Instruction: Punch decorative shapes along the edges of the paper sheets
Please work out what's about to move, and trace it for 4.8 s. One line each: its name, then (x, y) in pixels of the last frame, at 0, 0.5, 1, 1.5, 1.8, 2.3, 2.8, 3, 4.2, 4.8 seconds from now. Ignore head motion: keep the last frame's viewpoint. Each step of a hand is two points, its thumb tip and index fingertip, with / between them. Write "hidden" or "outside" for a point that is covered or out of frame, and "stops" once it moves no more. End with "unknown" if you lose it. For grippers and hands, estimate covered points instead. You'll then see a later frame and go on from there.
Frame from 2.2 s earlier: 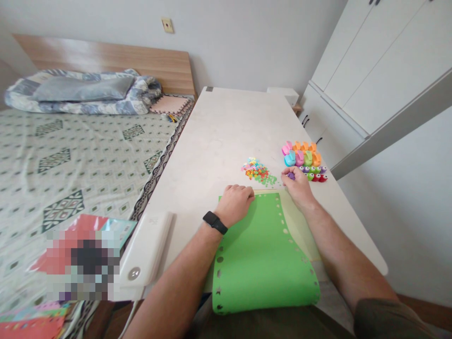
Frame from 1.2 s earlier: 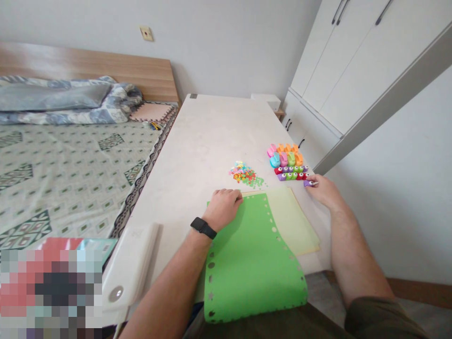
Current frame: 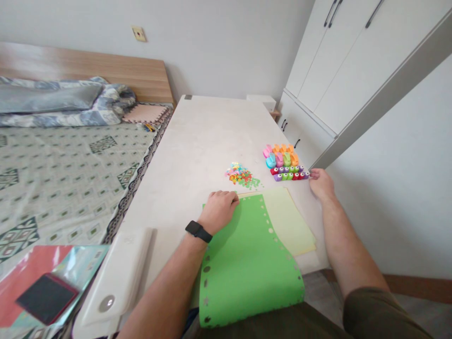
pink craft punch: (267, 152) (267, 152) (267, 152) (263, 143) (255, 155) (253, 185) (254, 192) (254, 192) (253, 196) (256, 187)
right hand: (312, 181)/(311, 171) (309, 171)/(311, 164) (266, 149)/(271, 148) (261, 141)/(267, 137) (260, 147)/(264, 148) (256, 181)/(257, 176) (255, 189)/(251, 182) (255, 188)/(251, 183) (252, 194)/(251, 189) (258, 182)/(257, 177)

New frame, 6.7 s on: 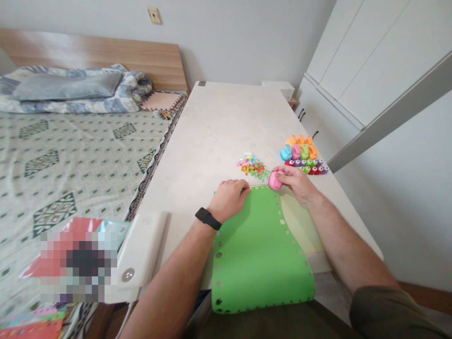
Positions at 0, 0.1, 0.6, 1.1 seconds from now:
pink craft punch: (275, 180) (276, 180) (276, 180) (285, 168)
right hand: (275, 175)/(273, 172) (275, 175)/(274, 172) (275, 175)/(274, 173) (290, 162)/(288, 160)

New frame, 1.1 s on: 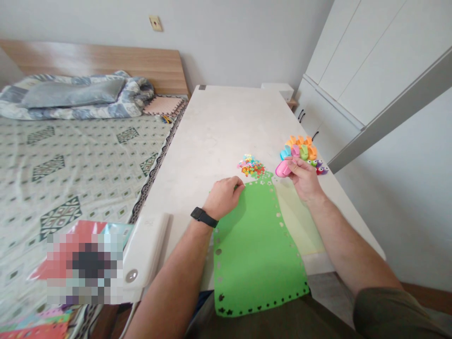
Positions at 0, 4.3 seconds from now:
pink craft punch: (284, 169) (302, 186)
bright green punched paper sheet: (257, 249) (22, 336)
right hand: (289, 163)/(287, 161) (303, 182)/(304, 174)

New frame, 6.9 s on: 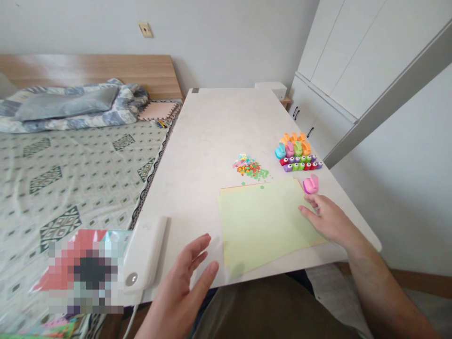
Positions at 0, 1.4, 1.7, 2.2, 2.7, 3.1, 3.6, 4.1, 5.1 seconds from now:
stack of colored paper: (268, 224) (259, 239) (259, 239) (257, 239) (258, 238) (258, 238) (261, 236) (260, 235) (259, 228)
pale green paper sheet: (268, 224) (259, 239) (259, 239) (257, 239) (258, 238) (258, 238) (261, 236) (260, 235) (259, 228)
left hand: (215, 265)/(210, 243) (224, 227)/(222, 225) (223, 228)/(221, 227) (218, 229)/(217, 228) (216, 229)/(214, 227) (217, 229)/(216, 226) (222, 227)/(219, 227) (223, 225)/(219, 224) (228, 223)/(205, 194)
right hand: (301, 207)/(303, 199) (295, 212)/(296, 204) (292, 213)/(294, 205) (253, 201)/(249, 193) (267, 190)/(264, 183) (298, 207)/(298, 199) (299, 210)/(298, 202) (299, 211)/(298, 203) (300, 206)/(300, 196)

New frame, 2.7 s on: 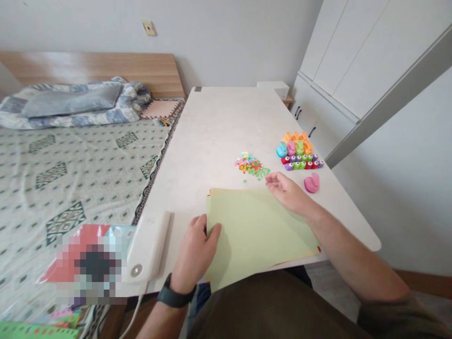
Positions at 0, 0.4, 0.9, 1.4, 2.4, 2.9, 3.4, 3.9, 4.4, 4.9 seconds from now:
stack of colored paper: (259, 234) (259, 234) (262, 232) (262, 231) (262, 223) (269, 187) (267, 196) (268, 193) stops
pale green paper sheet: (259, 234) (259, 234) (262, 232) (262, 231) (262, 223) (269, 187) (267, 196) (268, 193) stops
left hand: (218, 224)/(217, 223) (219, 224)/(218, 221) (224, 222)/(221, 222) (226, 220)/(221, 219) (230, 217)/(209, 189) (218, 211)/(204, 200) (209, 208)/(209, 197) (208, 206)/(210, 192) (209, 207)/(210, 191) (212, 209)/(212, 191)
right hand: (268, 187)/(266, 181) (299, 204)/(299, 196) (299, 207)/(299, 200) (300, 208)/(299, 201) (301, 203)/(301, 194) (332, 188)/(329, 170) (320, 199)/(318, 180) (322, 197)/(321, 175) (316, 199)/(316, 180) (315, 200)/(315, 184)

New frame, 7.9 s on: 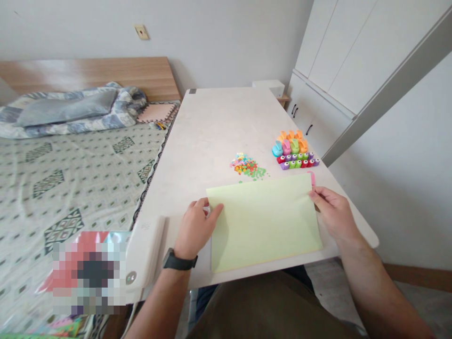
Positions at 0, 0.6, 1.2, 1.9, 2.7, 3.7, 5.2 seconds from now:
pink craft punch: (312, 178) (312, 178) (308, 180) (306, 179) (246, 167) (236, 164) (231, 173)
left hand: (220, 205)/(214, 205) (224, 199)/(221, 205) (227, 198)/(222, 206) (226, 198)/(223, 208) (230, 192)/(226, 202) (236, 191)/(233, 202) (236, 191)/(235, 200)
right hand: (310, 194)/(306, 192) (311, 186)/(312, 185) (310, 176)/(314, 179) (307, 175)/(314, 178) (254, 170)/(250, 161) (244, 163)/(241, 162) (237, 177)/(235, 170)

